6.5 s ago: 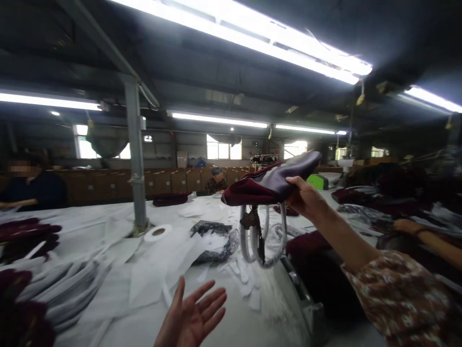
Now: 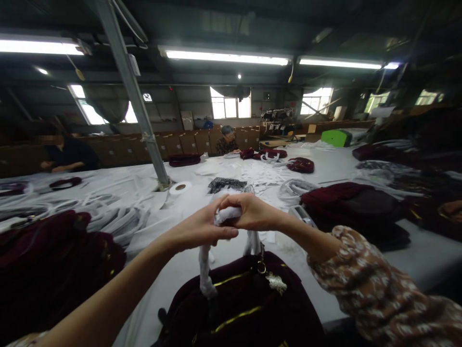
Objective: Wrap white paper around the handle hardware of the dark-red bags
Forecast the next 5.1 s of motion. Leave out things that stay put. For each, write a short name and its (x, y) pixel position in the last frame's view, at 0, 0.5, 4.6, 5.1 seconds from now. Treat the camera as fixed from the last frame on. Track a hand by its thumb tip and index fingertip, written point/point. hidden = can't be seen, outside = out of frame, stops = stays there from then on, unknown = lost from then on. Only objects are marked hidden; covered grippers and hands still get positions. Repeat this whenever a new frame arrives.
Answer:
dark-red bag with white-wrapped handles and gold charm: (242, 307) (244, 287) (212, 282) (229, 294)
left hand: (231, 235)/(231, 213) (221, 212)/(222, 228) (208, 210)/(208, 222) (218, 211)/(218, 236)
right hand: (227, 232)/(223, 220) (234, 225)/(234, 224) (250, 232)/(249, 233) (221, 225)/(221, 231)

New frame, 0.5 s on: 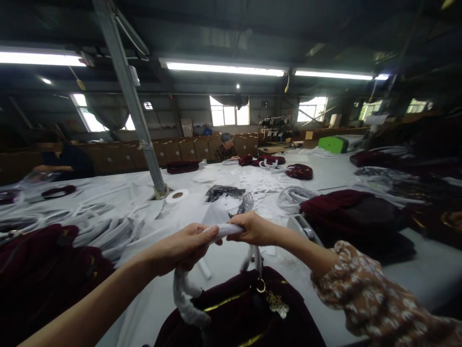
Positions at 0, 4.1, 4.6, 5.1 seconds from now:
dark-red bag with white-wrapped handles and gold charm: (242, 313) (207, 306) (225, 323) (224, 328)
left hand: (217, 227)/(218, 244) (204, 223)/(204, 236) (213, 225)/(213, 253) (216, 228)/(214, 243)
right hand: (231, 240)/(231, 238) (248, 247)/(248, 248) (217, 241)/(217, 246) (228, 275)/(224, 255)

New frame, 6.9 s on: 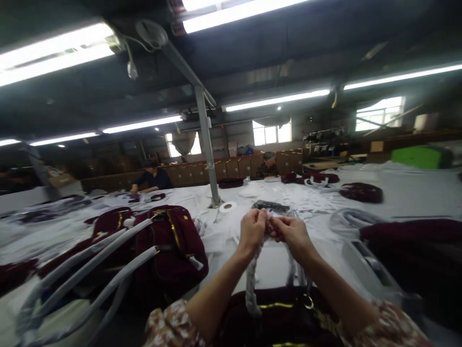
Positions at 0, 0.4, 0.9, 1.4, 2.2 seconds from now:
dark-red bag with white-wrapped handles and gold charm: (278, 320) (278, 335) (276, 317) (276, 297) (273, 292)
left hand: (269, 213)/(271, 219) (272, 215)/(271, 215) (260, 203)/(261, 208) (259, 195)/(261, 200) (259, 238)/(255, 221)
right hand: (271, 219)/(272, 223) (270, 218)/(272, 213) (270, 226)/(270, 228) (265, 227)/(259, 223) (271, 219)/(262, 215)

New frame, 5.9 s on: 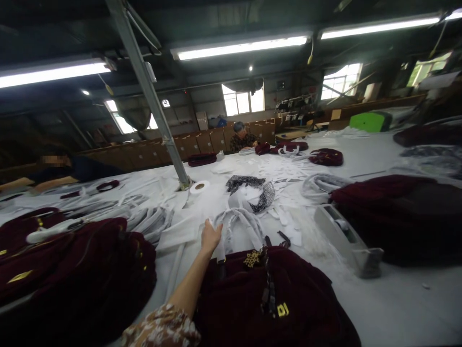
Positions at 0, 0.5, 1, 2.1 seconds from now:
dark-red bag with white-wrapped handles and gold charm: (271, 299) (250, 307) stops
left hand: (222, 222)/(217, 219) (257, 262)/(257, 258) (263, 257)/(267, 260) (250, 269)/(260, 283)

